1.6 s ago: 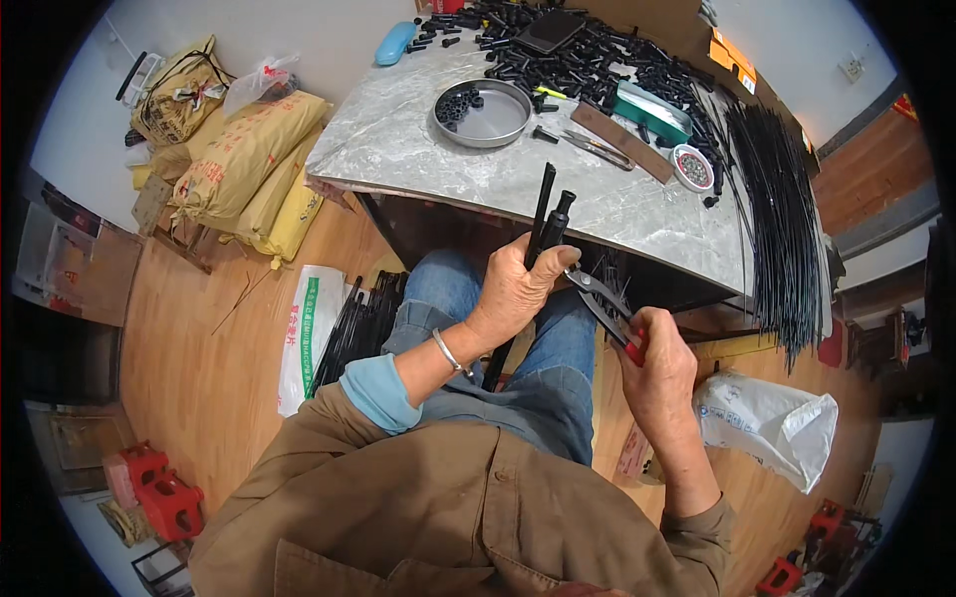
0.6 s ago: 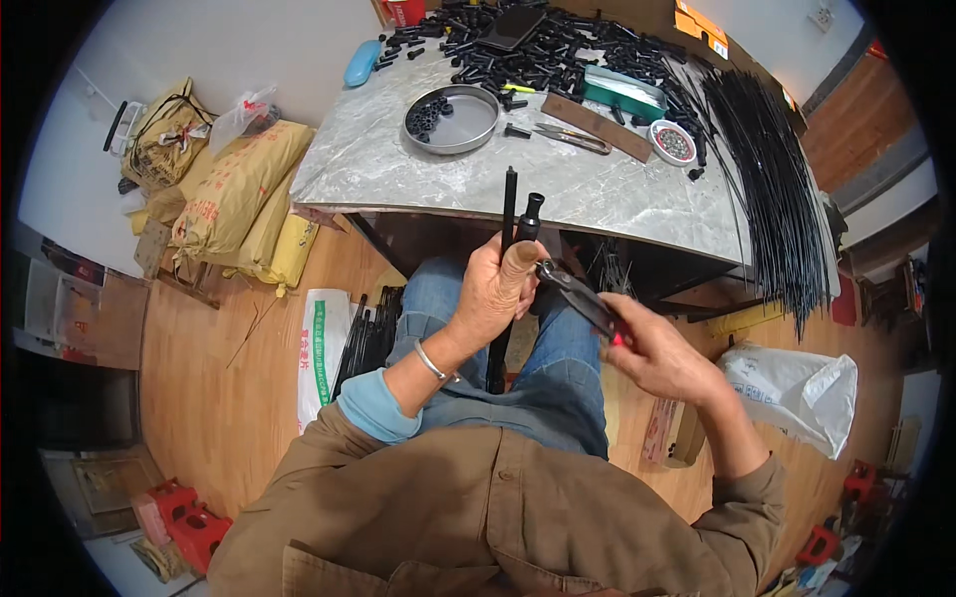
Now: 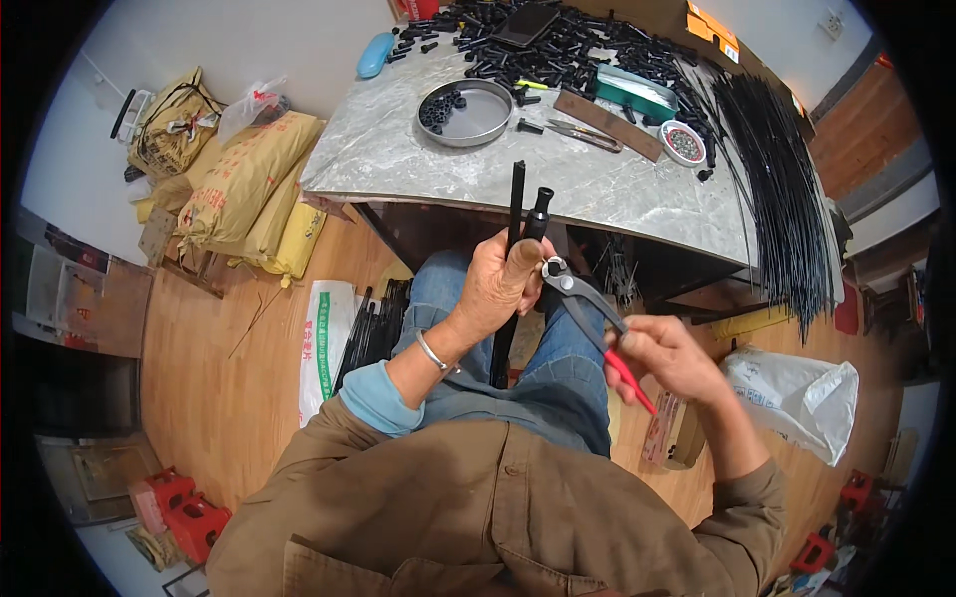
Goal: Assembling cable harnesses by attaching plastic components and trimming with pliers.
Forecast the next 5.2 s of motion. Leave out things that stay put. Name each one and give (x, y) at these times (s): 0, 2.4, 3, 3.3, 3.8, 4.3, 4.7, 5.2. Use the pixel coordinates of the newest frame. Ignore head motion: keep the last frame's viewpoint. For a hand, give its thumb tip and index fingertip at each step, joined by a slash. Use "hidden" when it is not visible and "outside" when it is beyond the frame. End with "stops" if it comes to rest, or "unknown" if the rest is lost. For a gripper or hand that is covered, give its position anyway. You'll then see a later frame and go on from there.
red-handled end-cutting pliers: (600, 327) (606, 273) (677, 127) (690, 119) (648, 204) (611, 231) stops
black rod assembly with plastic sleeve: (515, 276) (512, 263) (532, 251) (533, 248) (531, 256) stops
left hand: (539, 246)/(550, 259) (534, 209)/(553, 252) (550, 208)/(564, 250) (553, 206)/(566, 247) (547, 215)/(568, 230) (544, 232)/(565, 229) unknown
right hand: (619, 343)/(615, 351) (626, 287)/(631, 284) (685, 144)/(692, 144) (693, 135)/(700, 138) (639, 194)/(628, 213) (576, 229)/(563, 249) stops

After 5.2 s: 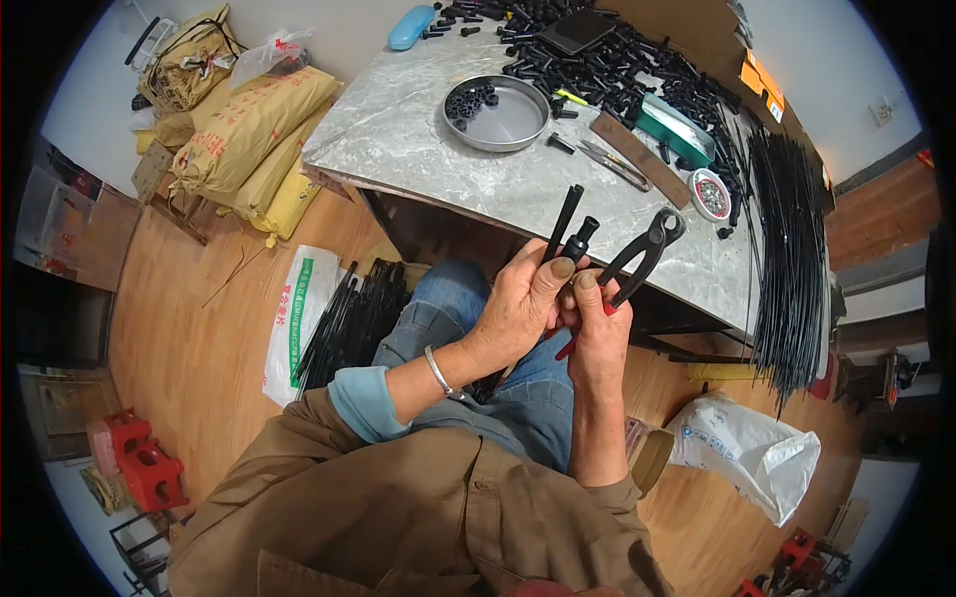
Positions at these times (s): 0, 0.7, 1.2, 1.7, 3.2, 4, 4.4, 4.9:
red-handled end-cutting pliers: (623, 278) (627, 279) (630, 287) (619, 322) (598, 364) (647, 249) (665, 247) (665, 247)
black rod assembly with plastic sleeve: (538, 297) (537, 302) (538, 303) (539, 301) (530, 303) (512, 280) (512, 266) (597, 309)
left hand: (569, 260)/(580, 265) (571, 258)/(580, 271) (575, 262)/(580, 275) (568, 252)/(585, 284) (557, 242)/(572, 298) (560, 229)/(544, 251) (580, 220)/(559, 231) (496, 225)/(523, 255)
right hand: (588, 269)/(575, 284) (591, 271)/(574, 275) (588, 278)/(575, 282) (575, 311)/(584, 280) (579, 382)/(572, 375) (635, 270)/(662, 262) (623, 271)/(638, 261) (715, 358)/(690, 343)

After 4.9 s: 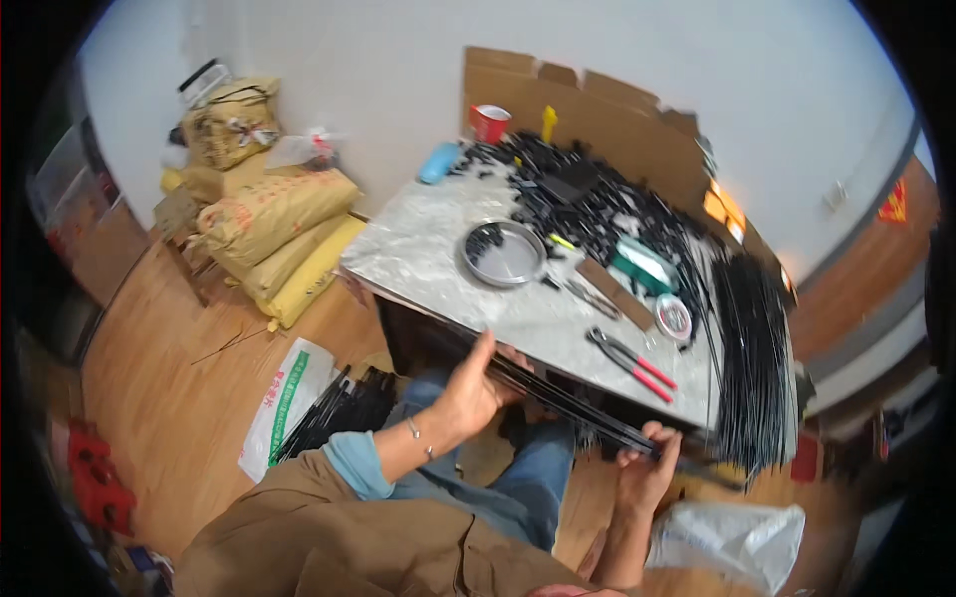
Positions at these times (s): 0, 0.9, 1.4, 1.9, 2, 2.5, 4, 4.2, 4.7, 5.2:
black rod assembly with plastic sleeve: (572, 406) (513, 440) (528, 430) (508, 417) (507, 413) (501, 399) (502, 408) (503, 409) (497, 420) (491, 426)
small black plastic cap: hidden hidden hidden hidden hidden (535, 280) (526, 344) (527, 345) (540, 367) (536, 377)
left hand: (497, 341)/(515, 365) (551, 388)/(537, 391) (562, 379)/(549, 395) (516, 252)/(513, 240) (501, 240)/(498, 232) (533, 279)/(534, 271) (524, 356)/(528, 340) (525, 356)/(529, 341) (532, 368)/(546, 363) (530, 374)/(549, 379)
right hand: (672, 438)/(650, 430) (535, 408)/(538, 410) (544, 402)/(546, 415) (531, 391)/(532, 393) (529, 388)/(531, 391) (522, 369)/(517, 377) (519, 373)/(515, 385) (520, 374)/(516, 390) (524, 390)/(524, 405) (524, 397)/(527, 406)

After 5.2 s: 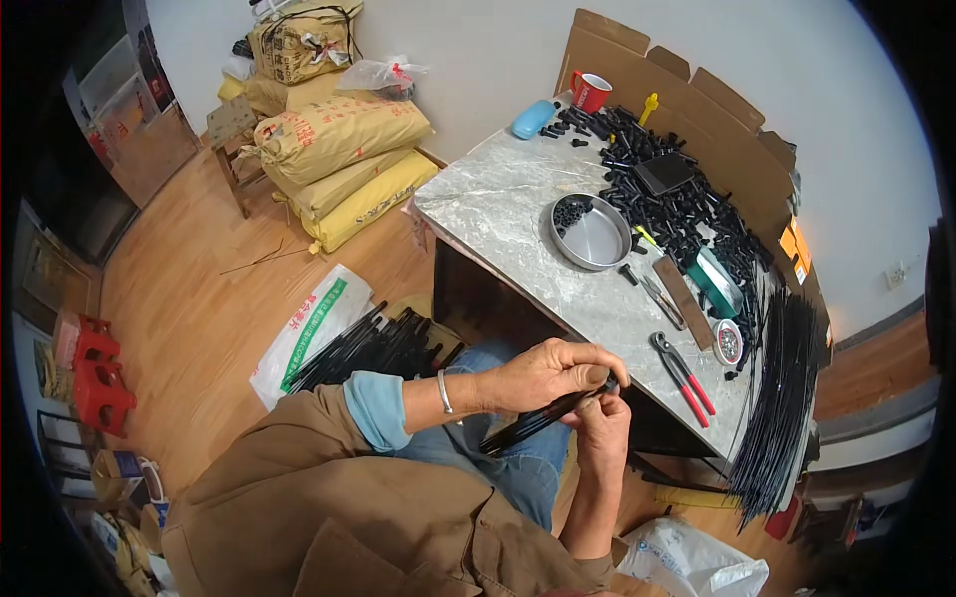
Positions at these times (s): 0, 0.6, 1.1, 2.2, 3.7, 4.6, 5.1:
red-handled end-cutting pliers: (684, 378) (684, 378) (684, 378) (684, 378) (632, 394) (592, 415) (578, 439)
black rod assembly with plastic sleeve: (545, 418) (544, 407) (538, 412) (532, 409) (525, 400) (538, 401) (546, 424)
small black plastic cap: (611, 382) (610, 358) (602, 368) hidden hidden hidden hidden
left hand: (607, 379)/(621, 386) (609, 371)/(613, 348) (606, 387)/(600, 365) (581, 344)/(566, 382) (577, 319)/(583, 369) (576, 338)/(579, 361) (575, 318)/(568, 359)
right hand: (583, 393)/(581, 402) (592, 379)/(582, 385) (593, 385)/(581, 386) (583, 384)/(591, 381) (644, 410)/(664, 396) (584, 444)/(594, 438) (576, 457)/(576, 465)

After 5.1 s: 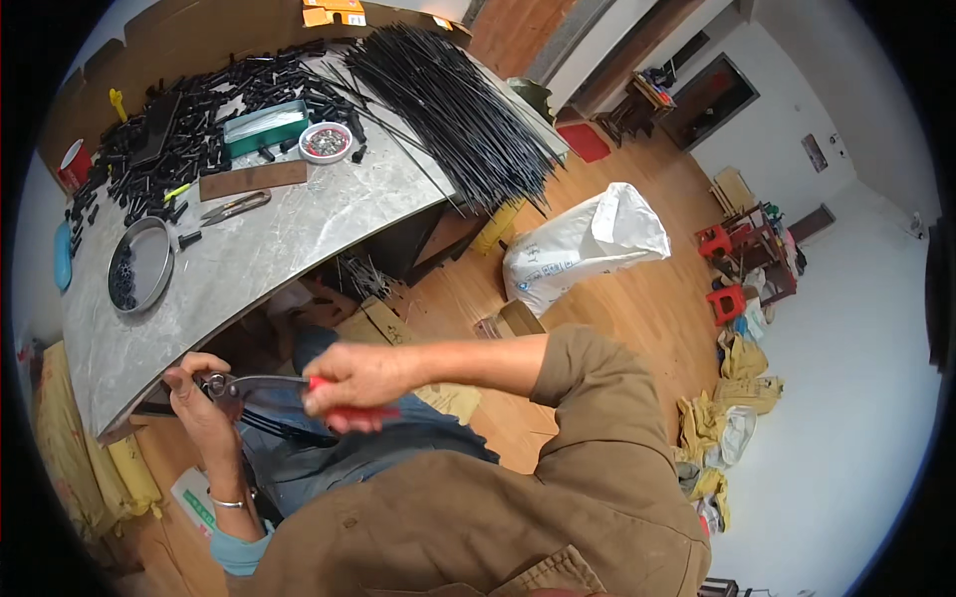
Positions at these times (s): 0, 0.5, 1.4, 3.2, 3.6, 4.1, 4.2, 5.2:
red-handled end-cutting pliers: (296, 400) (301, 403) (286, 356) (310, 140) (324, 125) (332, 111) (330, 112) (242, 265)
black rod assembly with plastic sleeve: (272, 425) (272, 431) (256, 416) (237, 413) (233, 414) (234, 427) stops
left hand: (165, 368)/(217, 373) (170, 377)/(222, 383) (191, 354)/(233, 357) (176, 346)/(239, 349) (174, 342)/(242, 343) (171, 351)/(240, 353) unknown
right hand: (312, 412)/(327, 409) (315, 418)/(328, 413) (330, 368)/(293, 348) (320, 145)/(330, 140) (329, 132)/(339, 126) (331, 127)/(345, 120) (332, 130)/(347, 121) (226, 263)/(237, 287)

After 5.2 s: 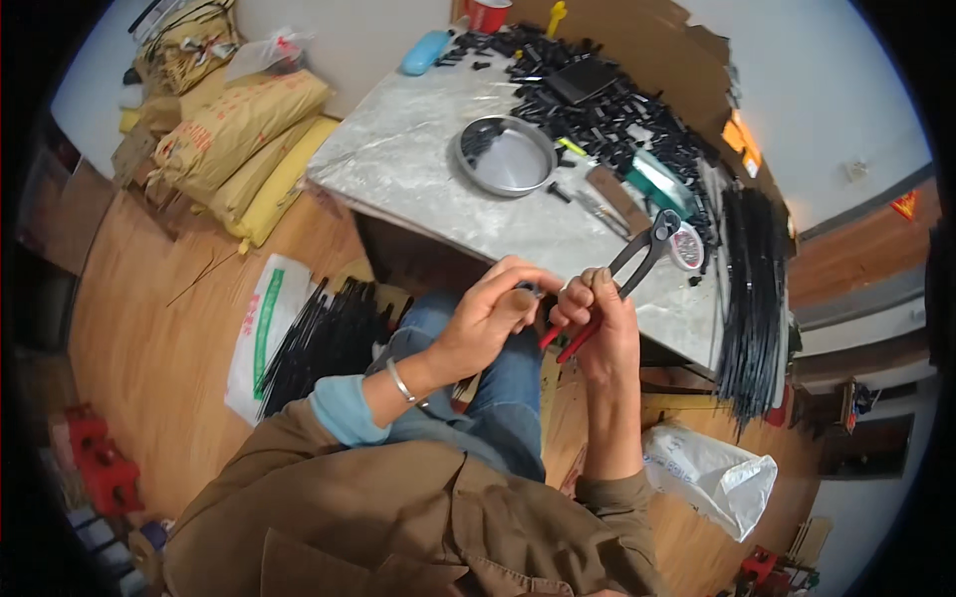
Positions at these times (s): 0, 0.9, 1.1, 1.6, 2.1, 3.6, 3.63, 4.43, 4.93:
red-handled end-cutting pliers: (615, 281) (548, 282) (544, 292) (520, 354) (538, 380) (621, 278) (635, 289) stops
black rod assembly with plastic sleeve: (488, 354) (467, 349) (468, 346) (448, 349) (461, 357) hidden hidden hidden hidden
small black plastic cap: (530, 290) (499, 287) hidden hidden hidden hidden hidden hidden hidden
left hand: (528, 295)/(555, 290) (496, 290)/(526, 270) (495, 280)/(521, 273) (462, 236)/(501, 289) (490, 257)/(512, 315) (271, 226)/(274, 225) (287, 242)/(288, 242) (339, 308)/(324, 299) (310, 302)/(303, 300)
right hand: (608, 265)/(592, 285) (523, 281)/(515, 300) (517, 291)/(507, 296) (519, 375)/(501, 351) (530, 392)/(515, 396) (633, 287)/(654, 280) (648, 281)/(666, 275) (741, 279)/(750, 285) (762, 265)/(766, 270)

